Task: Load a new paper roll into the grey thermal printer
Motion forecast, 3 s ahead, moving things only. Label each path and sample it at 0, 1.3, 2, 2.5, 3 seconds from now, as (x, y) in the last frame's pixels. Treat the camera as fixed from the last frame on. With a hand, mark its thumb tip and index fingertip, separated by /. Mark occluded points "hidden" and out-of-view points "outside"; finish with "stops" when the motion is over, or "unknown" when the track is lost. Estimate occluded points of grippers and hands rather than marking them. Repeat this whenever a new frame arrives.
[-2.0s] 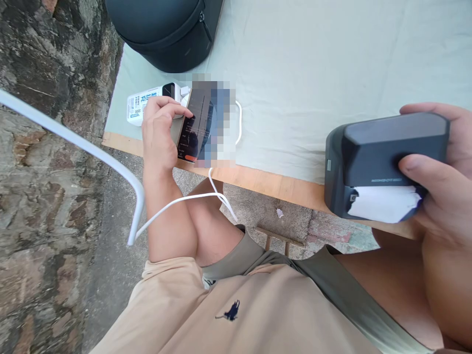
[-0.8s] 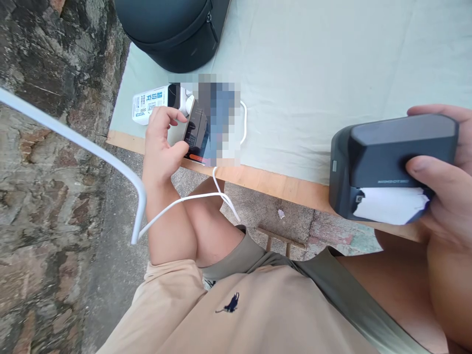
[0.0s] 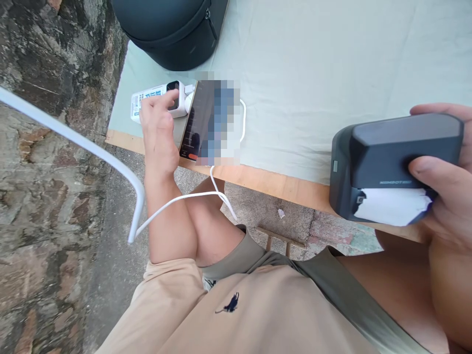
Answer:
left hand: (166, 115)/(185, 105) (163, 118)/(182, 100) (158, 110)/(191, 119) unknown

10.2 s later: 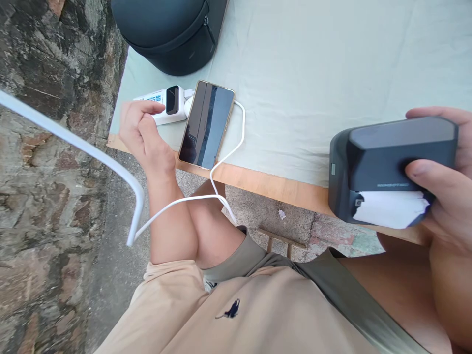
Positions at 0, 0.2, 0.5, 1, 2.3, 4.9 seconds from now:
left hand: (142, 119)/(165, 110) (147, 120)/(173, 112) (150, 125)/(178, 114) (159, 132)/(180, 120) (113, 184)/(128, 161) (177, 147)/(187, 136)
right hand: (391, 165)/(405, 115) (388, 163)/(404, 115) (391, 164)/(405, 116) (387, 165)/(403, 116) (395, 158)/(393, 117) (400, 166)/(401, 116)

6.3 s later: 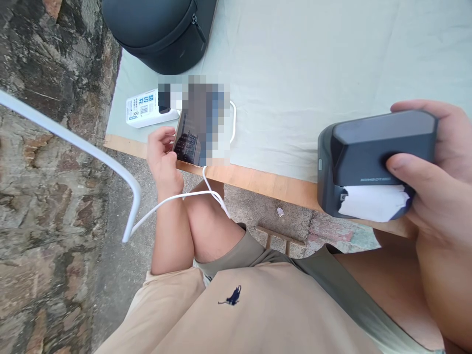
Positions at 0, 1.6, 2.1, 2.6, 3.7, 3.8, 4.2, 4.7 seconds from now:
gold-edged smartphone: (198, 125) (198, 125) (198, 125) (198, 125) (198, 125) (199, 124) (192, 120) (178, 76)
right hand: (383, 163)/(389, 111) (381, 161)/(387, 111) (382, 163)/(390, 112) (379, 160)/(387, 112) (381, 162)/(390, 110) (381, 162)/(390, 110) (381, 162)/(389, 110) (375, 157)/(381, 111)

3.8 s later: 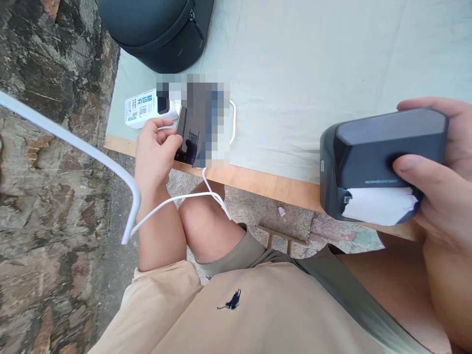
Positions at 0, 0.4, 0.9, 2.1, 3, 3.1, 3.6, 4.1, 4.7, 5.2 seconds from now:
gold-edged smartphone: (198, 125) (190, 121) (175, 76) hidden (176, 74) (178, 74) (179, 72) (179, 72) stops
left hand: (179, 141)/(171, 125) (181, 131)/(169, 127) (158, 61)/(164, 58) unknown
right hand: (387, 164)/(396, 108) (387, 163)/(395, 108) (381, 159)/(386, 109) (384, 160)/(388, 109) (371, 158)/(389, 111) (373, 157)/(388, 111) (373, 157)/(390, 109) (371, 159)/(389, 110) (376, 159)/(388, 112) (378, 158)/(388, 111)

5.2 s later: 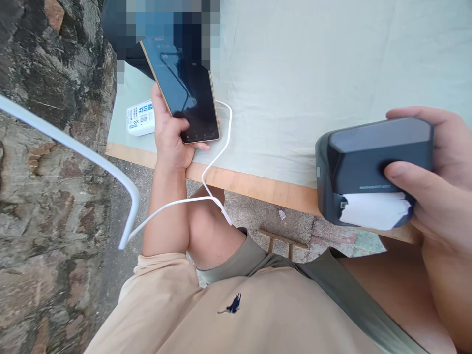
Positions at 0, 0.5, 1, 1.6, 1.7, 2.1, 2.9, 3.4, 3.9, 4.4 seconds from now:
right hand: (372, 164)/(381, 118) (377, 165)/(379, 119) (371, 157)/(379, 117) (377, 154)/(383, 115) (376, 155)/(383, 115) (372, 156)/(382, 114) (365, 163)/(380, 117) (373, 154)/(382, 114) (369, 156)/(382, 114) (370, 158)/(381, 117)

